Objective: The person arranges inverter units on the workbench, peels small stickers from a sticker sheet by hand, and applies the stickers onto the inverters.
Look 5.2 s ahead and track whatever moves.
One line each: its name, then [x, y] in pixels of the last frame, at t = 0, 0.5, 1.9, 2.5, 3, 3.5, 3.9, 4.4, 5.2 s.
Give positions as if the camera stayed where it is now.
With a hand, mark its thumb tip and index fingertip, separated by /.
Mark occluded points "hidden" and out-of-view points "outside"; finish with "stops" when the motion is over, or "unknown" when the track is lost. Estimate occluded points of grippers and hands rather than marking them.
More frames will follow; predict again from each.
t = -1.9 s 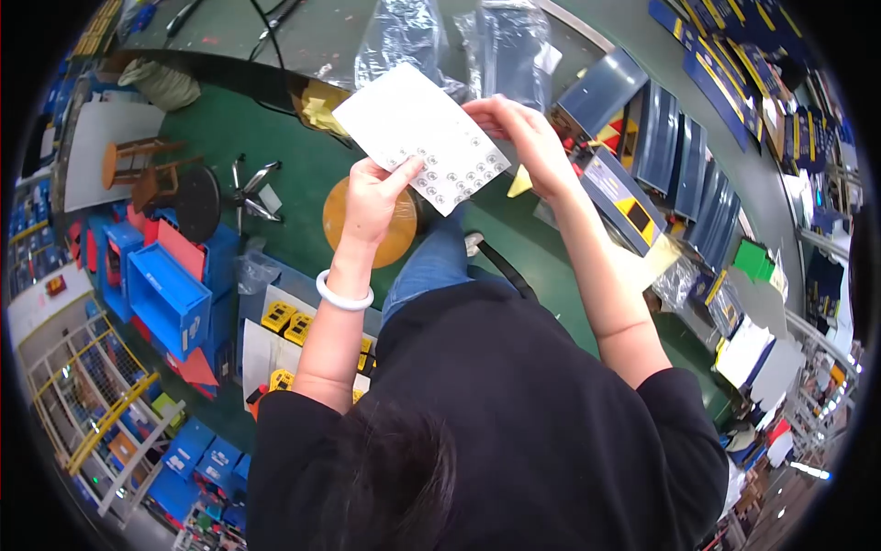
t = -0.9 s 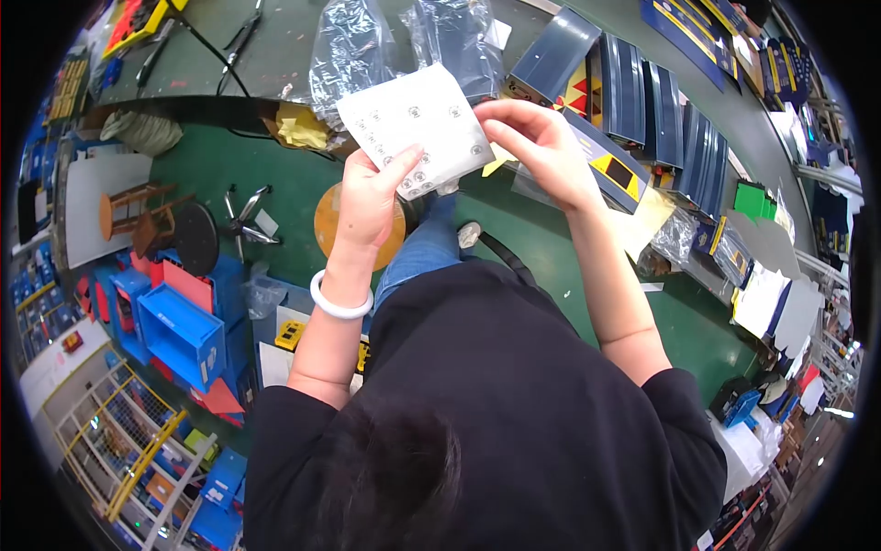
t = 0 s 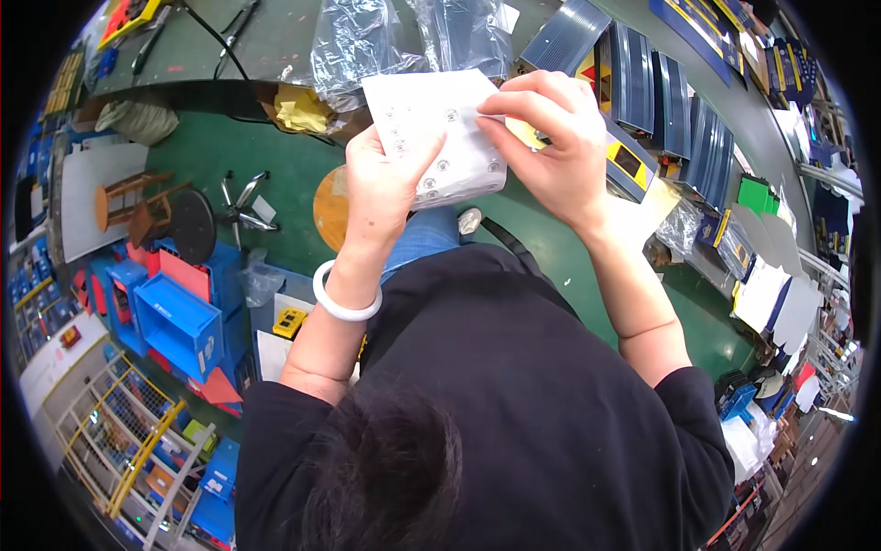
white sticker sheet: [435, 136] [448, 140] [466, 143] [463, 145] [461, 143] [460, 135] [462, 133] [419, 179] [467, 137]
small round sticker: hidden hidden hidden hidden hidden hidden [483, 111] [503, 134] [498, 97]
left hand: [443, 134]/[438, 112] [458, 134]/[455, 113] [479, 133]/[478, 115] [476, 135]/[477, 120] [475, 134]/[476, 119] [471, 126]/[471, 117] [469, 119]/[468, 116] [412, 157]/[379, 123] [468, 117]/[469, 59]
right hand: [490, 122]/[494, 108] [486, 129]/[489, 117] [498, 134]/[500, 124] [497, 134]/[498, 124] [498, 134]/[497, 126] [494, 126]/[497, 122] [491, 118]/[494, 110] [510, 134]/[507, 134] [503, 103]/[506, 97]

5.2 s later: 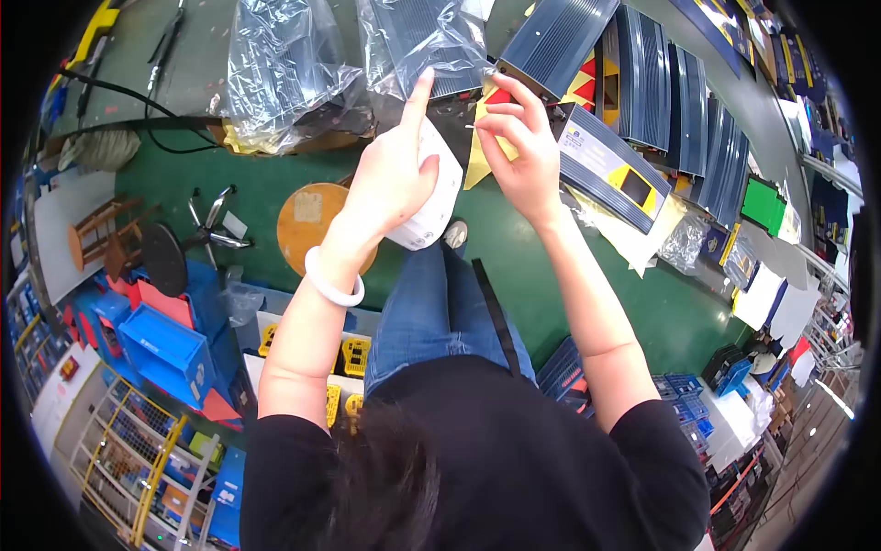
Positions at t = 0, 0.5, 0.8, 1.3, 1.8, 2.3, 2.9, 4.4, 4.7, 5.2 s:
white sticker sheet: [429, 190] [440, 179] [432, 177] [415, 183] [413, 187] [409, 184] [409, 186] [411, 187] [405, 185] [410, 179]
small round sticker: [471, 127] [470, 97] [463, 88] [449, 89] [442, 93] stops
left hand: [430, 158]/[426, 74] [442, 151]/[443, 59] [437, 152]/[433, 60] [422, 158]/[413, 71] [418, 162]/[413, 75] [415, 160]/[406, 76] [416, 159]/[415, 79] [415, 160]/[436, 90] [407, 157]/[437, 90] [404, 158]/[436, 91]
right hand: [479, 134]/[483, 126] [479, 110]/[480, 102] [475, 101]/[474, 93] [462, 100]/[462, 94] [458, 100]/[454, 93] [452, 100]/[451, 96] [453, 102]/[450, 97] [457, 106]/[453, 98] [457, 99]/[459, 90] [456, 98]/[454, 91]

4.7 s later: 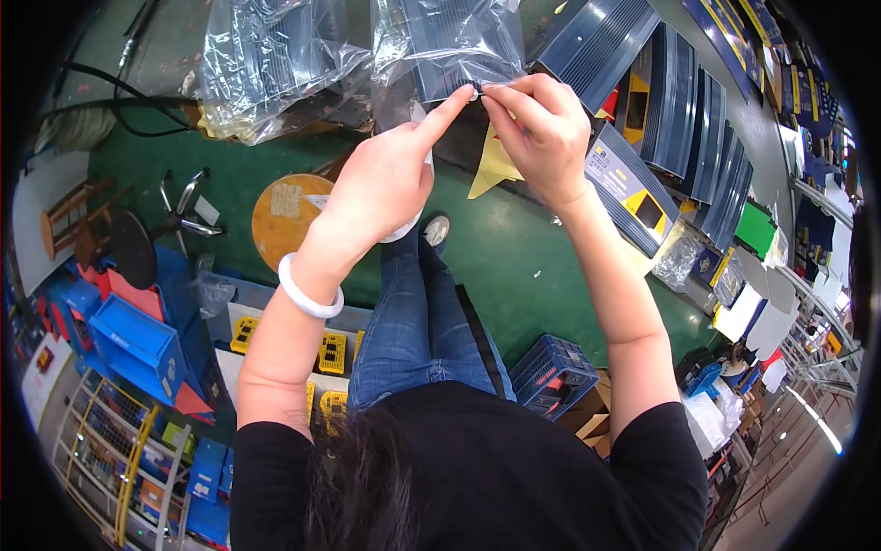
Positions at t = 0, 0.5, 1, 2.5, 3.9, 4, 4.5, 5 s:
white sticker sheet: [416, 200] [422, 194] [422, 192] [425, 193] [399, 290] [397, 294] [402, 338] [416, 350]
small round sticker: [474, 94] [471, 92] [470, 90] [475, 92] hidden hidden [530, 243] [581, 328]
left hand: [418, 164]/[466, 89] [415, 166]/[465, 90] [420, 163]/[464, 90] [424, 165]/[467, 95] [388, 271]/[370, 209] [385, 275]/[367, 211] [394, 317]/[369, 248] [406, 329]/[384, 257]
right hand: [488, 102]/[493, 92] [485, 100]/[486, 92] [478, 101]/[482, 90] [490, 101]/[488, 97] [463, 131]/[475, 122] [466, 127]/[474, 122] [540, 238]/[528, 247] [593, 318]/[578, 327]

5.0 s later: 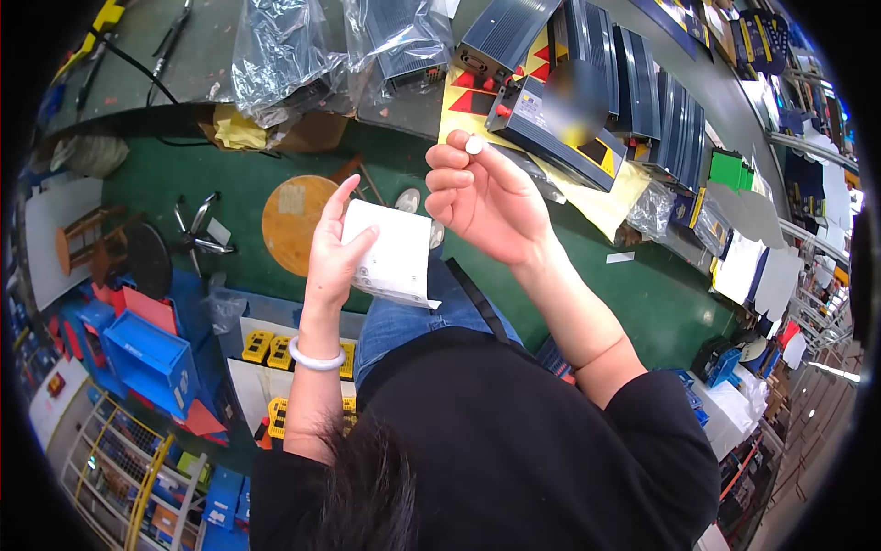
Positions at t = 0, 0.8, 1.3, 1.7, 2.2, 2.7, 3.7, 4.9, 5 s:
white sticker sheet: [388, 253] [357, 249] [426, 243] [436, 249] [424, 247] [405, 263] [373, 270] [434, 333] [430, 326]
left hand: [377, 230]/[360, 180] [321, 232]/[284, 187] [396, 308]/[398, 282] [397, 311]/[407, 303] [398, 314]/[406, 304] [415, 300]/[420, 284] [408, 306]/[410, 301] [404, 339]/[411, 323] [397, 328]/[402, 308]
right hand: [481, 138]/[468, 141] [402, 298]/[395, 272] [449, 234]/[438, 223] [465, 236]/[453, 217] [461, 203]/[483, 178] [439, 298]/[438, 289] [421, 299]/[421, 292] [434, 309]/[425, 283] [437, 314]/[429, 293]

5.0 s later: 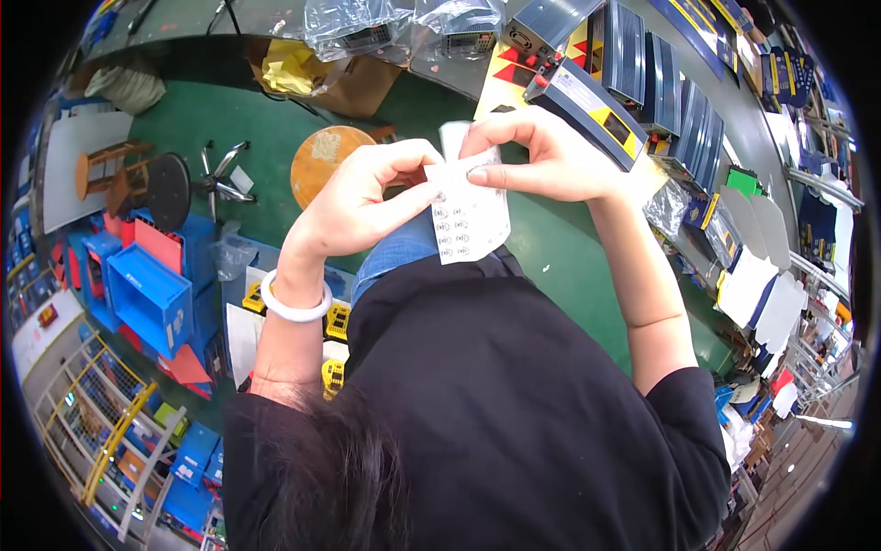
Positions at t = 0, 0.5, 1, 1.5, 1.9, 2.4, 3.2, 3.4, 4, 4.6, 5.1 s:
white sticker sheet: [468, 200] [469, 174] [476, 172] [472, 175] [468, 180] [466, 184] [465, 188] [466, 186] [470, 186] [465, 188] [458, 189]
left hand: [438, 194]/[446, 176] [444, 150]/[443, 132] [453, 145]/[454, 134] [448, 149]/[452, 135] [443, 154]/[443, 141] [442, 157]/[445, 146] [440, 160]/[443, 148] [441, 160]/[444, 148] [445, 159]/[448, 146] [443, 159]/[445, 147] [436, 158]/[438, 148]
right hand: [478, 186]/[471, 174] [471, 146]/[463, 139] [474, 145]/[467, 136] [467, 148]/[463, 139] [464, 151]/[460, 142] [460, 159]/[457, 147] [458, 158]/[457, 147] [461, 160]/[457, 150] [465, 156]/[463, 145] [464, 158]/[460, 147] [456, 162]/[453, 150]

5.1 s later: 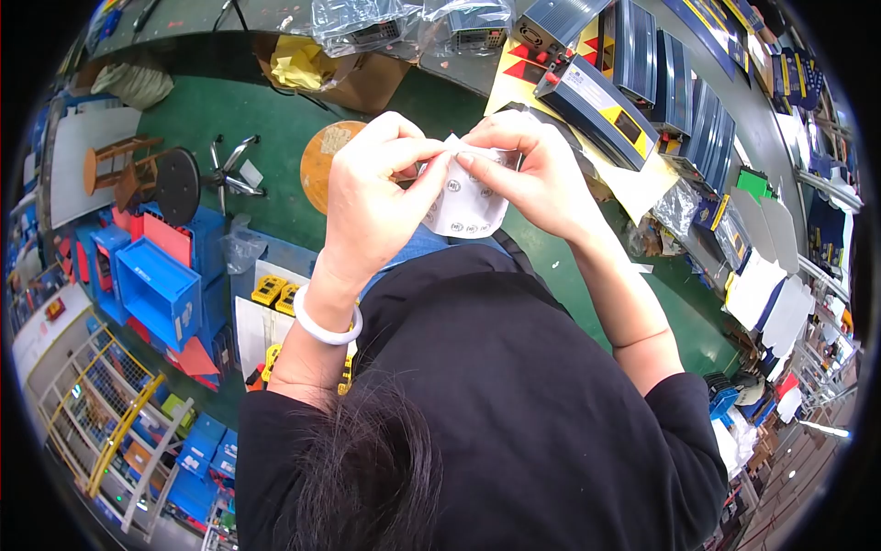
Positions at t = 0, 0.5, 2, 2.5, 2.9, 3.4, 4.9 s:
white sticker sheet: [467, 190] [441, 163] [441, 159] [449, 154] [451, 152] [415, 166] [437, 187]
small round sticker: hidden hidden [489, 132] [495, 126] [502, 117] [499, 85] [479, 26]
left hand: [445, 159]/[447, 149] [420, 147]/[410, 104] unknown
right hand: [465, 163]/[462, 150] [473, 140]/[466, 135] [508, 135]/[501, 127] [512, 130]/[512, 124] [517, 125]/[517, 116] [506, 91]/[506, 91] [491, 33]/[488, 27]

